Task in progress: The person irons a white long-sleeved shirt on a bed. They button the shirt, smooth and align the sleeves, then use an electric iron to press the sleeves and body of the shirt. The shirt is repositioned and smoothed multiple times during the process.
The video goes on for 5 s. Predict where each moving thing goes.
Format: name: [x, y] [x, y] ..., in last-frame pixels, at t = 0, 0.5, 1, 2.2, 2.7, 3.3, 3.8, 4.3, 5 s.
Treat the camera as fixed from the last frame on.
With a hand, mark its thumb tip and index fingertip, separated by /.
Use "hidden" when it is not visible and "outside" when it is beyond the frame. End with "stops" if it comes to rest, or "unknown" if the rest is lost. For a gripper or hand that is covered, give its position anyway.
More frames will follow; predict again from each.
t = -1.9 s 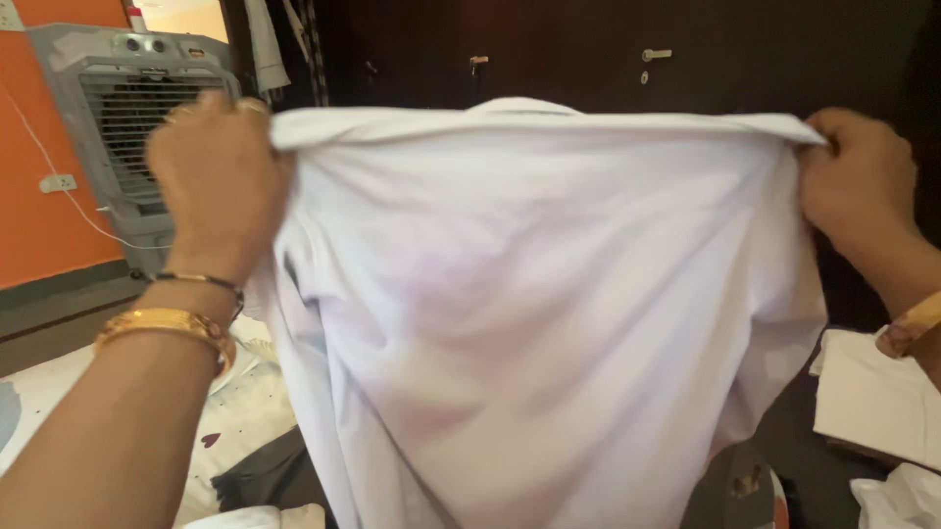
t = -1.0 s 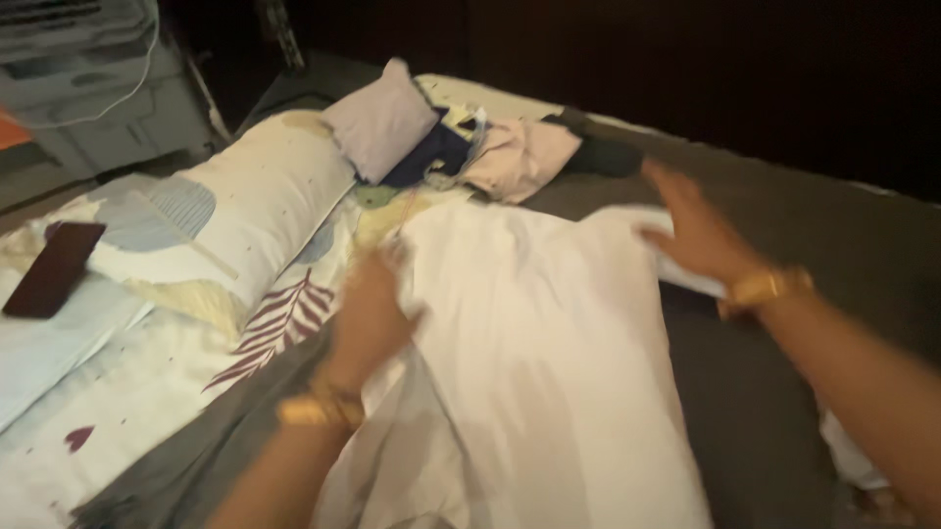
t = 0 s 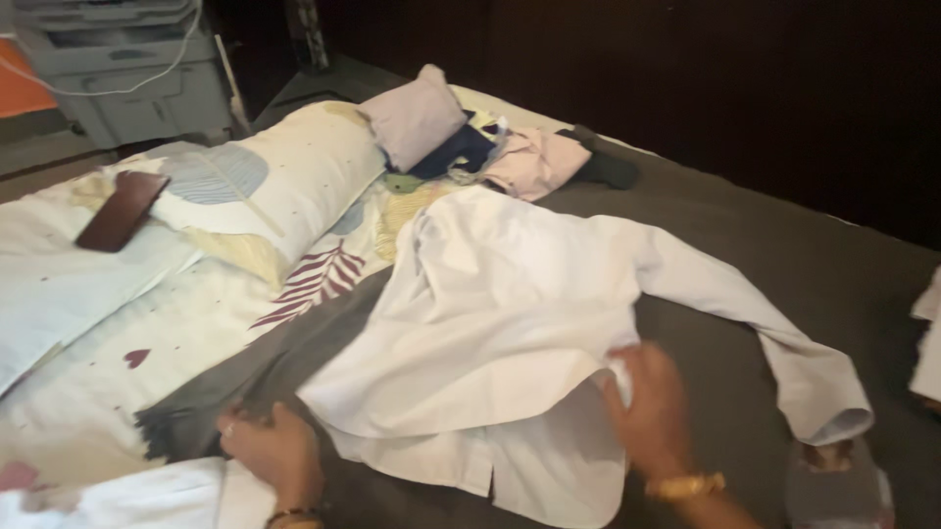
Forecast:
white long-sleeved shirt: [500, 345] [512, 353] [527, 346] [512, 341] [508, 350] [516, 348] [510, 364] [505, 364] [517, 366]
left hand: [281, 395]/[250, 391] [476, 510]/[474, 498] [451, 474]/[447, 433] [278, 427]/[273, 423] [430, 505]/[428, 466] [478, 523]/[486, 497] [502, 519]/[503, 511] [386, 450]/[359, 430] [342, 455]/[346, 452]
right hand: [613, 391]/[617, 371] [525, 478]/[520, 455] [572, 503]/[571, 470] [699, 464]/[702, 454] [551, 512]/[541, 491] [556, 490]/[562, 459] outside/[564, 518] [646, 470]/[682, 444] [714, 486]/[713, 485]

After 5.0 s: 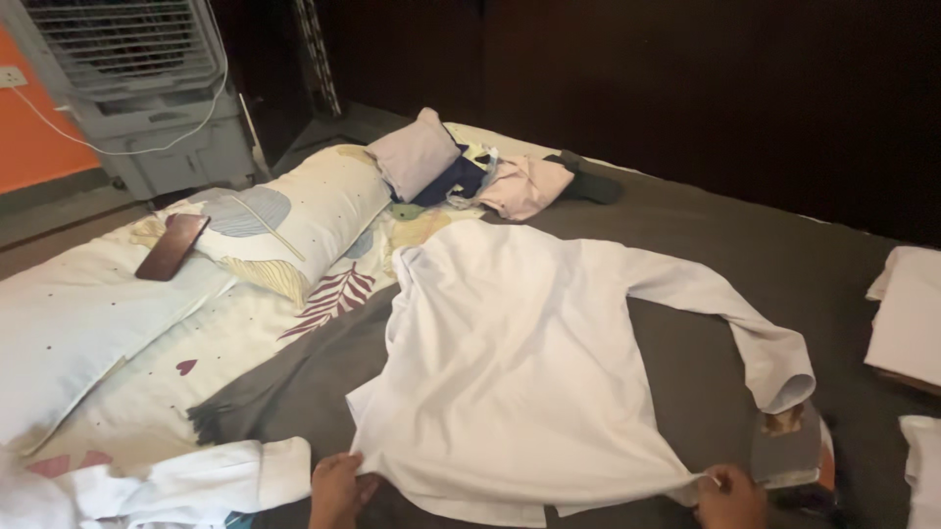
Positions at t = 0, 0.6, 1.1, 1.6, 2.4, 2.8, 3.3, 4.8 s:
white long-sleeved shirt: [515, 364] [508, 366] [520, 368] [515, 365] [511, 370] [515, 373] [511, 362] [526, 347]
left hand: [358, 451]/[360, 450] [497, 503]/[464, 458] [536, 522]/[538, 515] [479, 486]/[472, 464] [341, 465]/[330, 453] [359, 455]/[352, 435] [401, 435]/[390, 432] [375, 388]/[356, 363]
right hand: [699, 467]/[699, 467] [577, 516]/[572, 487] outside/[561, 496] [585, 505]/[578, 491] [625, 502]/[633, 466] [635, 496]/[637, 499] [518, 463]/[521, 433] [571, 365]/[582, 335]

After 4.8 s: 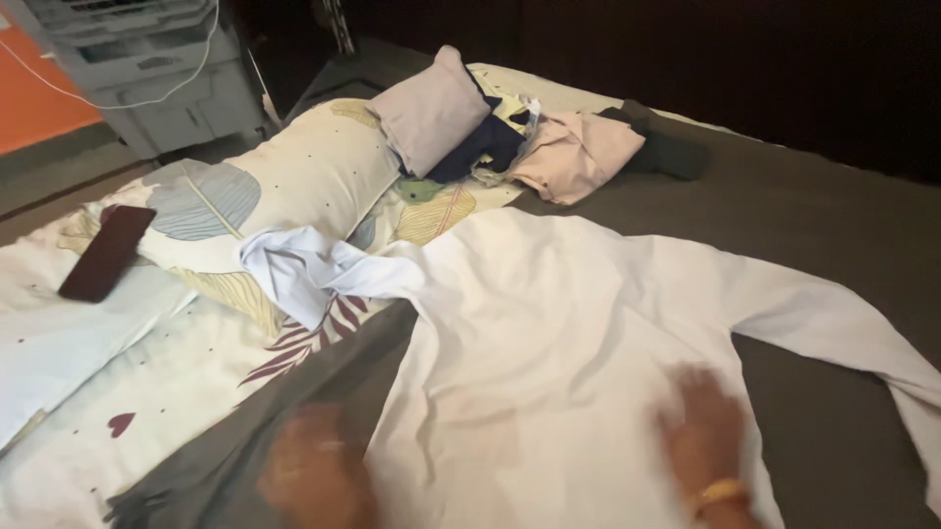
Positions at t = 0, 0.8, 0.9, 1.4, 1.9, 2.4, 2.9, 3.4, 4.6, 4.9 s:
white long-sleeved shirt: [570, 389] [566, 470] [549, 462] [542, 412] [547, 366] [561, 366] [557, 372] [540, 362] [564, 345] [568, 356]
left hand: [364, 441]/[339, 407] outside/[316, 506] outside/[289, 514] [486, 483]/[478, 437] [470, 327]/[459, 293] [518, 308]/[507, 269] [510, 317]/[482, 272] [509, 315]/[480, 271] [484, 273]/[461, 241] [418, 293]/[398, 268]
right hand: [630, 410]/[648, 370] outside/[578, 511] outside/[655, 491] [567, 475]/[576, 423] [602, 322]/[611, 280] [606, 296]/[609, 259] [559, 217]/[556, 207] [547, 238]/[556, 231] [609, 292]/[617, 253] [649, 291]/[671, 265]

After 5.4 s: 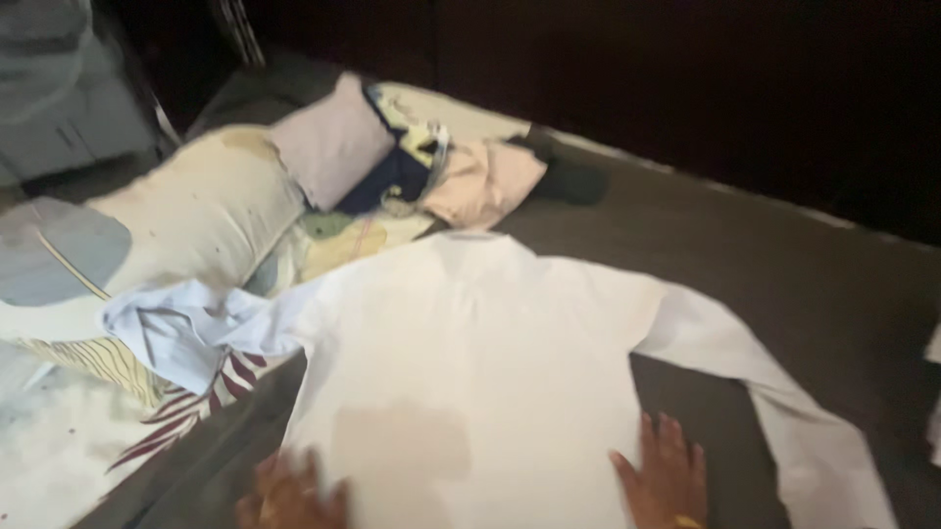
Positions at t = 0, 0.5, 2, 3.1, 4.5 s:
white long-sleeved shirt: [473, 419] [434, 503] [434, 503] [450, 524] [451, 528]
electric iron: hidden [762, 523] outside outside outside
left hand: [345, 472]/[304, 442] outside/[475, 492] outside outside outside/[281, 528]
right hand: [614, 449]/[649, 411] [847, 505]/[863, 498] outside/[575, 494] outside outside

